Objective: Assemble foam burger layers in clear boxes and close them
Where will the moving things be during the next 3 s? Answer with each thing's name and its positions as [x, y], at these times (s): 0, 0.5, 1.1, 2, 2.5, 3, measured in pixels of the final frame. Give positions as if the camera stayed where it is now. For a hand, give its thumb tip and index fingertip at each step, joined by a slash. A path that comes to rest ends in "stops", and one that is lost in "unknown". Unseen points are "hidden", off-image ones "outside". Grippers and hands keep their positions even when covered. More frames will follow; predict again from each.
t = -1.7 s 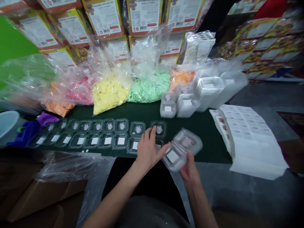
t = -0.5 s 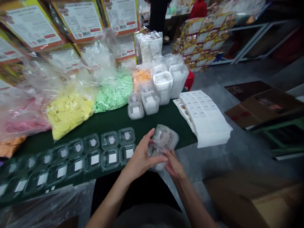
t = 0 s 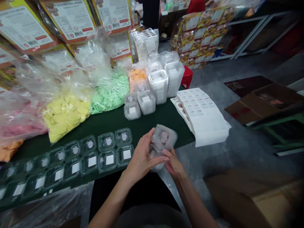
stack of clear clamshell boxes: [162, 144] [163, 143] [162, 145] [174, 143] [167, 137] [167, 138]
clear clamshell box: hidden hidden hidden [152, 136] [143, 139] [141, 138]
left hand: [166, 158]/[155, 129] [166, 154]/[152, 128] [166, 160]/[153, 129] [154, 141]/[157, 133] [151, 139]/[146, 135] [176, 150]/[164, 117]
right hand: [161, 150]/[162, 142] [164, 148]/[164, 140] [162, 150]/[164, 142] [181, 140]/[170, 136] [173, 133]/[162, 132] [168, 139]/[169, 133]

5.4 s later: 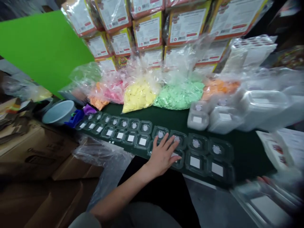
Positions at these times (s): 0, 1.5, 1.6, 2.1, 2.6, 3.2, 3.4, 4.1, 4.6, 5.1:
stack of clear clamshell boxes: hidden hidden hidden hidden [177, 152] outside outside outside [302, 206] [203, 112]
clear clamshell box: hidden hidden hidden hidden hidden hidden [282, 192] [259, 171] [272, 167] [272, 167]
left hand: [182, 158]/[181, 142] [105, 121]/[102, 117] [104, 122]/[101, 118] [100, 122]/[98, 118] [171, 162]/[165, 121] outside outside [260, 155]/[259, 150] [286, 203]/[285, 178] [191, 108]/[191, 104]

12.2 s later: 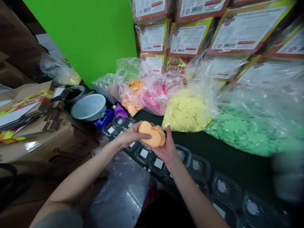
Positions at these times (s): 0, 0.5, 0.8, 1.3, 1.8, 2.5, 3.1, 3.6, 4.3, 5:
handful of orange foam discs: [152, 134] [153, 145] [147, 143] [146, 145] [145, 146] [148, 143] [147, 144] [153, 145] [163, 148] [172, 154]
orange foam disc: hidden hidden [132, 126] [110, 126] [113, 129] [109, 129] stops
orange foam disc: hidden hidden hidden hidden hidden [129, 134] [121, 133] stops
orange foam disc: hidden hidden hidden hidden hidden hidden hidden [137, 141] [131, 142] hidden
left hand: [152, 138]/[152, 127] [150, 139]/[151, 136] [128, 126]/[131, 123] [109, 125]/[109, 124] [117, 127]/[117, 123] [124, 133]/[122, 132] [122, 131]/[122, 127] [136, 139]/[132, 139] [130, 140]/[130, 137] [145, 138]/[142, 135]
right hand: [166, 124]/[154, 124] [153, 142]/[154, 134] [146, 141]/[148, 134] [145, 142]/[146, 135] [143, 144]/[145, 135] [147, 140]/[149, 134] [147, 140]/[149, 134] [150, 142]/[153, 135] [161, 144]/[162, 136] [170, 150]/[171, 141]

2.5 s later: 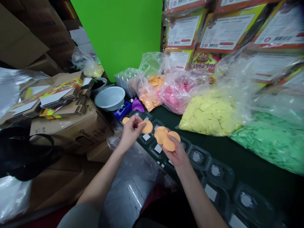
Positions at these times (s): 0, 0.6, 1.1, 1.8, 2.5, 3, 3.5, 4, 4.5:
handful of orange foam discs: [167, 138] [166, 139] [172, 141] [183, 145] [194, 153] [197, 164] [197, 173] [207, 181] [206, 172]
orange foam disc: [147, 127] [137, 126] stops
orange foam disc: hidden hidden [156, 134] [146, 135] hidden hidden [147, 133] stops
orange foam disc: hidden hidden hidden [163, 133] [163, 132] [157, 141] [156, 145] stops
orange foam disc: hidden hidden hidden hidden hidden hidden hidden [197, 173] [204, 168]
left hand: [145, 124]/[142, 123] [139, 123]/[140, 119] [156, 132]/[151, 132] [146, 133]/[146, 131] [162, 133]/[159, 130] [159, 139]/[156, 135] [166, 146]/[165, 141] [195, 166]/[186, 163] [204, 163]/[195, 154]
right hand: [167, 135]/[168, 129] [167, 135]/[168, 129] [170, 137]/[172, 131] [181, 140]/[182, 133] [193, 147]/[193, 140] [194, 158]/[194, 149] [194, 167]/[193, 157] [205, 174]/[200, 164] [200, 164]/[200, 158]

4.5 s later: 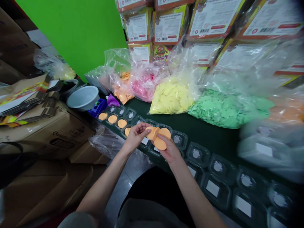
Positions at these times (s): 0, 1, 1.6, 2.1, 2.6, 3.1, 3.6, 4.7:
handful of orange foam discs: [161, 138] [165, 142] [168, 143] [184, 151] [183, 152] [179, 152] stops
orange foam disc: [151, 132] [143, 139] stops
orange foam disc: hidden [157, 136] [158, 138] [160, 146] [164, 150] stops
left hand: [153, 129]/[151, 127] [143, 136]/[146, 135] [161, 139]/[158, 137] [161, 144]/[158, 137] [161, 140]/[162, 137] [168, 143]/[166, 138] [170, 143]/[167, 138] [170, 148]/[174, 148]
right hand: [156, 133]/[158, 130] [160, 139]/[166, 135] [162, 139]/[163, 136] [178, 145]/[177, 140] [177, 147]/[176, 142] [170, 146]/[172, 142] stops

